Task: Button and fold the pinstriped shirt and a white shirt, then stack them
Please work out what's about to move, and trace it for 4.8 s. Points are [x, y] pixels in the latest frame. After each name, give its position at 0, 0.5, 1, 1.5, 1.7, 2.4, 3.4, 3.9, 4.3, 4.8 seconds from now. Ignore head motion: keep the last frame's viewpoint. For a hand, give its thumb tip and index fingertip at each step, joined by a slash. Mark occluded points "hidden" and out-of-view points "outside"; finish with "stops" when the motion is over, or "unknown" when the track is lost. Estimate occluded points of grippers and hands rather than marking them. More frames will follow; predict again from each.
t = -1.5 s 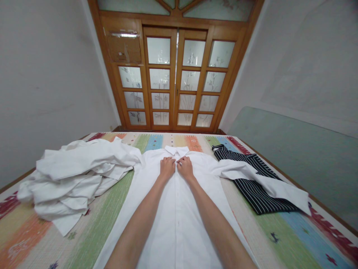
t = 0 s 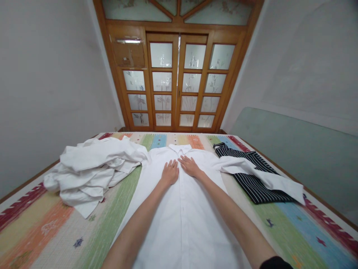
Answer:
left hand: [178, 169]/[179, 162] [176, 169]/[173, 161] [163, 163]/[158, 156] [163, 163]/[157, 156] [161, 162]/[156, 156] [158, 163]/[154, 157] [162, 199]/[165, 184] [174, 170]/[178, 169] [181, 170]/[181, 170] [180, 168]/[182, 169]
right hand: [182, 165]/[177, 160] [180, 164]/[178, 159] [179, 164]/[180, 156] [179, 161]/[182, 155] [183, 158]/[183, 154] [190, 164]/[191, 157] [194, 173]/[195, 167] [183, 168]/[183, 169] stops

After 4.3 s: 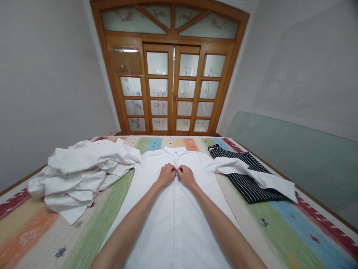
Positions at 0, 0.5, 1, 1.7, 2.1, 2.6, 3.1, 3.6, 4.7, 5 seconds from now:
left hand: [175, 172]/[176, 172] [174, 170]/[176, 171] [175, 171]/[176, 172] [174, 171]/[176, 171] [175, 171]/[176, 172] [173, 171]/[175, 173] [173, 171]/[174, 173] [173, 171]/[174, 172] [166, 176]/[165, 170] [154, 173]/[150, 167]
right hand: [179, 169]/[177, 172] [178, 170]/[177, 173] [179, 170]/[177, 173] [178, 172]/[176, 173] [177, 173]/[176, 173] [177, 173]/[176, 173] [177, 173]/[176, 173] [177, 172]/[176, 172] [177, 181]/[172, 176] [178, 185]/[176, 173]

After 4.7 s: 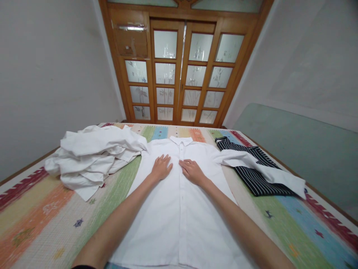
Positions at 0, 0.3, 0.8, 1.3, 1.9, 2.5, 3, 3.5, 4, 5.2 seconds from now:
left hand: [172, 164]/[171, 159] [160, 161]/[156, 155] [185, 188]/[186, 174] [189, 201]/[190, 181] [189, 200]/[190, 181] [189, 199]/[190, 180] [180, 186]/[181, 173] [178, 183]/[180, 175] [179, 179]/[182, 178] [181, 177]/[182, 178]
right hand: [183, 169]/[178, 164] [183, 174]/[182, 162] [183, 167]/[178, 159] [180, 157]/[179, 150] [177, 149]/[178, 144] [178, 154]/[180, 148] [182, 174]/[181, 162] [185, 215]/[180, 187] [189, 229]/[189, 236] [185, 178]/[186, 178]

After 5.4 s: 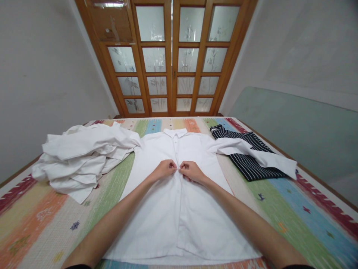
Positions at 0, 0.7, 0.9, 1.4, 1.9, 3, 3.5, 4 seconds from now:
left hand: [174, 169]/[176, 170] [176, 170]/[178, 171] [176, 170]/[177, 171] [177, 170]/[176, 169] [177, 168]/[178, 171] [174, 170]/[174, 171] [167, 185]/[169, 174] [149, 195]/[151, 179]
right hand: [179, 171]/[181, 171] [179, 168]/[181, 170] [179, 169]/[181, 171] [179, 170]/[179, 172] [178, 171]/[179, 171] [181, 168]/[179, 170] [178, 184]/[174, 179] [180, 219]/[179, 206]

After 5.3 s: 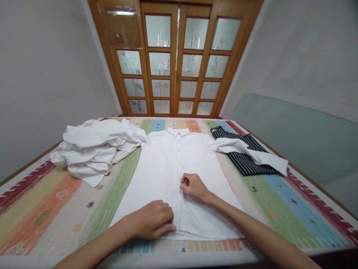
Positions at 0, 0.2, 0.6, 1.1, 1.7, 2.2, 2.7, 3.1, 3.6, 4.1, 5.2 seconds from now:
left hand: [174, 227]/[168, 226] [161, 189]/[161, 183] [143, 183]/[146, 172] [178, 185]/[177, 186] [179, 182]/[182, 184] [180, 182]/[181, 184] [178, 183]/[180, 182] [181, 183]/[180, 187] [180, 184]/[180, 188] [180, 183]/[179, 187] [180, 185]/[180, 192]

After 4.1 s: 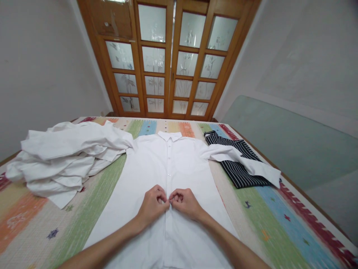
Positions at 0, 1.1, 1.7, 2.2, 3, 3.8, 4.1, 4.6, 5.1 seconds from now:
left hand: [167, 201]/[166, 205] [168, 202]/[167, 210] [168, 202]/[167, 208] [168, 202]/[167, 206] [170, 199]/[171, 202] [170, 200]/[169, 201] [167, 199]/[168, 200] [166, 199]/[167, 200] [167, 199]/[161, 190]

